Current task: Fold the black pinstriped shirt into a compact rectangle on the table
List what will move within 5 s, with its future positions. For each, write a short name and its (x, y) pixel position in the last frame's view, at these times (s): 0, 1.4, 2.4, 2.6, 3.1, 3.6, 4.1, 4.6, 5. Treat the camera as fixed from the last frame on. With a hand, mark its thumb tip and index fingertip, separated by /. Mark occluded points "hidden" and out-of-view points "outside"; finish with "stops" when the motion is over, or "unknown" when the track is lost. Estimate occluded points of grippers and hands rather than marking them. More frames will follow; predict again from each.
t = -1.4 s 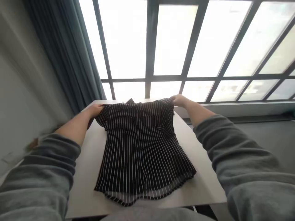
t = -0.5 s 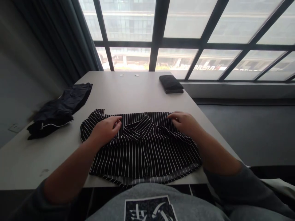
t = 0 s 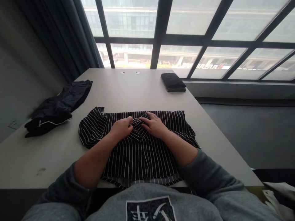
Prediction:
left hand: (130, 125)/(131, 125) (134, 122)/(136, 123) (137, 124)/(138, 117) (138, 125)/(138, 123) (131, 117)/(132, 117) (129, 116)/(130, 115) (137, 122)/(138, 123) (137, 123)/(136, 125) (136, 124)/(137, 122)
right hand: (143, 124)/(141, 119) (153, 121)/(152, 123) (145, 123)/(153, 125) (144, 129)/(149, 126) (147, 124)/(145, 120) (150, 118)/(152, 116) (146, 123)/(146, 124) (137, 136)/(145, 132) (147, 126)/(149, 128)

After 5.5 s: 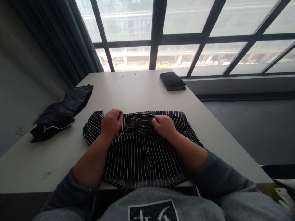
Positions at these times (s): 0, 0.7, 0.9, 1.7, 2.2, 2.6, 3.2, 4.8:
black pinstriped shirt: (143, 149) (143, 149) (143, 149) (143, 149) (142, 147) (145, 147) (142, 147) (143, 138)
left hand: (122, 115)/(123, 114) (133, 124)/(136, 124) (127, 122)/(131, 122) (129, 130)/(121, 126) (110, 118)/(108, 119) (116, 124)/(114, 121) (130, 118)/(127, 115) (109, 74)/(107, 70)
right hand: (153, 119)/(158, 125) (156, 120)/(151, 114) (155, 121)/(147, 117) (151, 125)/(151, 118) (165, 111)/(161, 111) (167, 117)/(163, 117) (148, 114)/(148, 115) (161, 73)/(162, 78)

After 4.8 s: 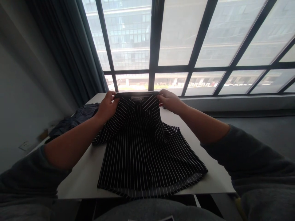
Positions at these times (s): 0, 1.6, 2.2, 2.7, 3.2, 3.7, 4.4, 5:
left hand: (120, 97)/(118, 94) (112, 124)/(111, 122) (122, 132)/(123, 126) (109, 177)/(115, 175) (98, 184)/(101, 184) (92, 186)/(93, 190) (110, 166)/(111, 169) (138, 117)/(136, 114)
right hand: (156, 97)/(157, 100) (166, 117)/(166, 115) (169, 124)/(170, 118) (198, 119)/(200, 115) (192, 180)/(187, 171) (198, 178)/(197, 181) (177, 148)/(176, 150) (154, 116)/(156, 112)

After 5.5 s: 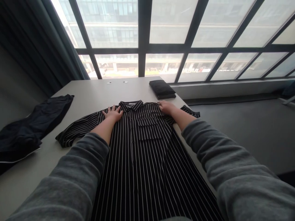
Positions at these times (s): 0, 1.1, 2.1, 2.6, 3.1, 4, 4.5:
left hand: (123, 110)/(119, 106) (123, 110)/(119, 106) (108, 113)/(105, 110) (70, 134)/(61, 130) unknown

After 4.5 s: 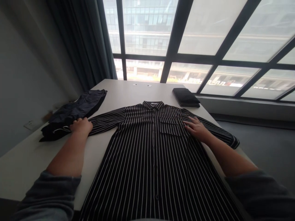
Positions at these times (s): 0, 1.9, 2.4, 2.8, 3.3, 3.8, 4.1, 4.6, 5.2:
black pinstriped shirt: (151, 150) (147, 147) (149, 148) (150, 149) (151, 151) (151, 152) (150, 151) (156, 152) (156, 152)
left hand: (91, 121)/(88, 119) (84, 172)/(85, 164) (84, 174)/(86, 167) (83, 173)/(85, 167) (84, 174)/(86, 168) (84, 173)/(86, 167) (109, 154)/(109, 151) (161, 113)/(153, 111) (162, 112)/(159, 112)
right hand: (184, 126)/(182, 122) (234, 137)/(236, 143) (235, 133)/(234, 133) (231, 110)/(227, 109) (168, 106)/(167, 105) (160, 128)/(159, 119) (185, 129)/(188, 119) (193, 130)/(190, 127) (189, 128)/(187, 123)

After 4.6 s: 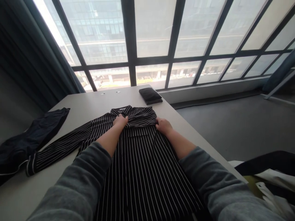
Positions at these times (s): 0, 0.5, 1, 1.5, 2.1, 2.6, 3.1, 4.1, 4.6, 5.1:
black pinstriped shirt: (134, 157) (133, 156) (131, 155) (130, 156) (127, 157) stops
left hand: (128, 117)/(122, 117) (129, 116)/(127, 116) (137, 124)/(135, 118) (127, 126)/(123, 121) (93, 144)/(91, 138) (39, 159)/(31, 164) unknown
right hand: (158, 124)/(156, 122) (155, 123)/(153, 119) (144, 113)/(149, 108) stops

